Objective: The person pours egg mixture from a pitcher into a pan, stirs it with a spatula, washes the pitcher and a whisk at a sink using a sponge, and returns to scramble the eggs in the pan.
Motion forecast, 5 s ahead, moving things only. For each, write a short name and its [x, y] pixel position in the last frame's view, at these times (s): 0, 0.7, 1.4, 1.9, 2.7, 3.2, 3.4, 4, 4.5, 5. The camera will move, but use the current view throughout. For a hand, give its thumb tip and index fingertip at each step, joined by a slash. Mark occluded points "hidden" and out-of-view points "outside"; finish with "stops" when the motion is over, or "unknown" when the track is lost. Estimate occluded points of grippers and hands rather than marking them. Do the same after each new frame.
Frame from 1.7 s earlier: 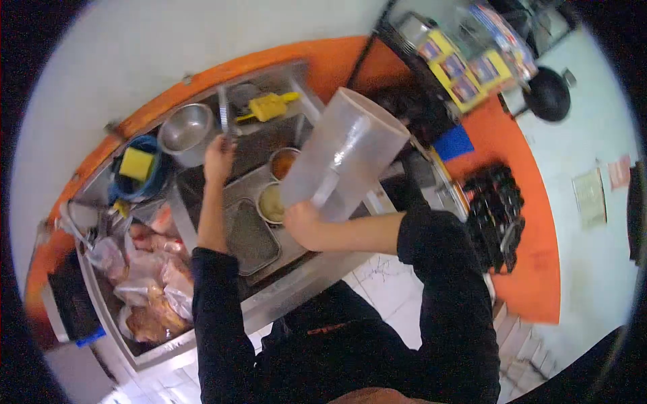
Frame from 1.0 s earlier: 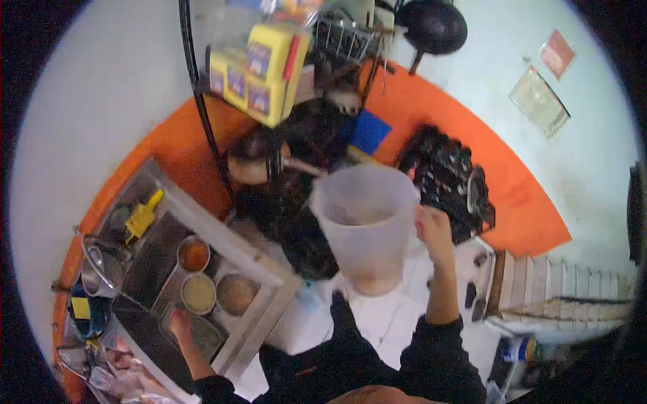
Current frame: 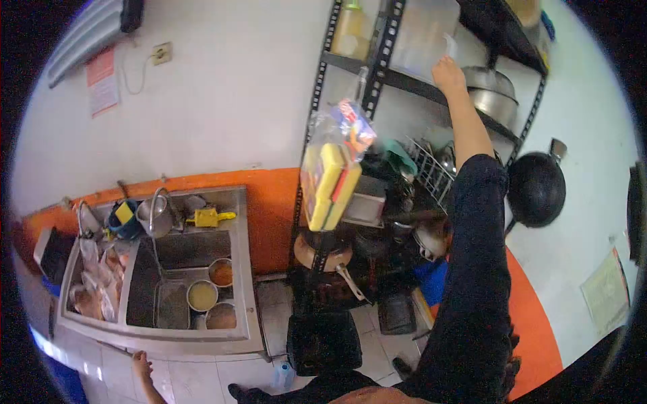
left hand: [142, 351]/[143, 352] [166, 287]/[167, 288] [113, 325]/[112, 321] unknown
right hand: [439, 71]/[439, 69] [200, 242]/[202, 237] [149, 233]/[151, 229] [118, 271]/[125, 264] unknown

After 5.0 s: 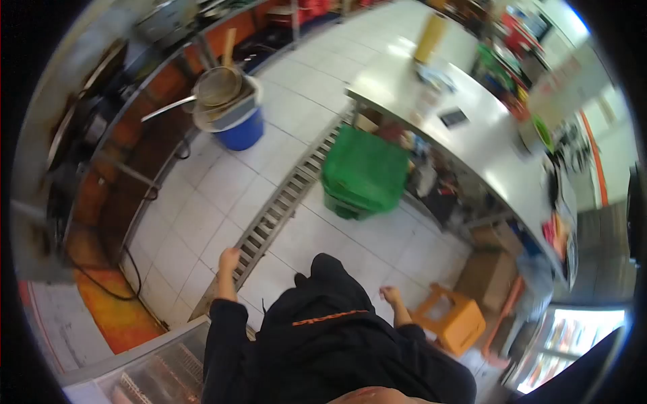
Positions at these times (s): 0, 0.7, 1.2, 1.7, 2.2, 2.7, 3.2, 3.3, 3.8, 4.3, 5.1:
left hand: [239, 251]/[236, 251] [206, 153]/[204, 157] [249, 23]/[250, 26] [253, 8]/[250, 10] outside stops
right hand: [380, 285]/[380, 287] [284, 31]/[289, 30] [326, 30]/[327, 33] outside outside outside outside outside outside outside outside

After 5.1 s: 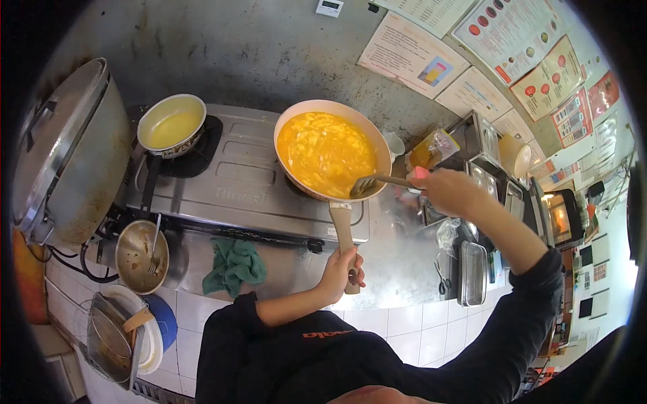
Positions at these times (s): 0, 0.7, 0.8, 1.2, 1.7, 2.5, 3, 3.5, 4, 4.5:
gray slotted spatula: [384, 180] [352, 129] [338, 123] [380, 143] [358, 162] [376, 160] [329, 164] [331, 126] [321, 172] [327, 130]
right hand: [424, 196]/[418, 185] [385, 150]/[373, 139] [372, 146]/[363, 134] [427, 153]/[414, 141] [393, 184]/[386, 176] [429, 175]/[419, 157] [355, 194]/[358, 193] [364, 141]/[364, 143] [356, 205]/[358, 201] [328, 158]/[330, 158]

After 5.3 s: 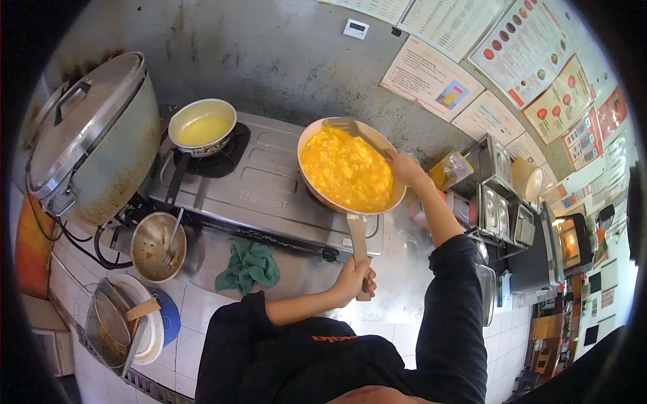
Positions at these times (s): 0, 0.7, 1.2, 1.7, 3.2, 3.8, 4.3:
gray slotted spatula: [362, 135] [376, 159] [362, 135] [360, 175] [390, 195] [381, 160] [390, 147]
right hand: [389, 161]/[389, 152] [425, 175]/[416, 163] [389, 160]/[390, 155] [406, 188]/[396, 171] [432, 205]/[425, 197] [405, 180]/[399, 172] [428, 160]/[414, 150]

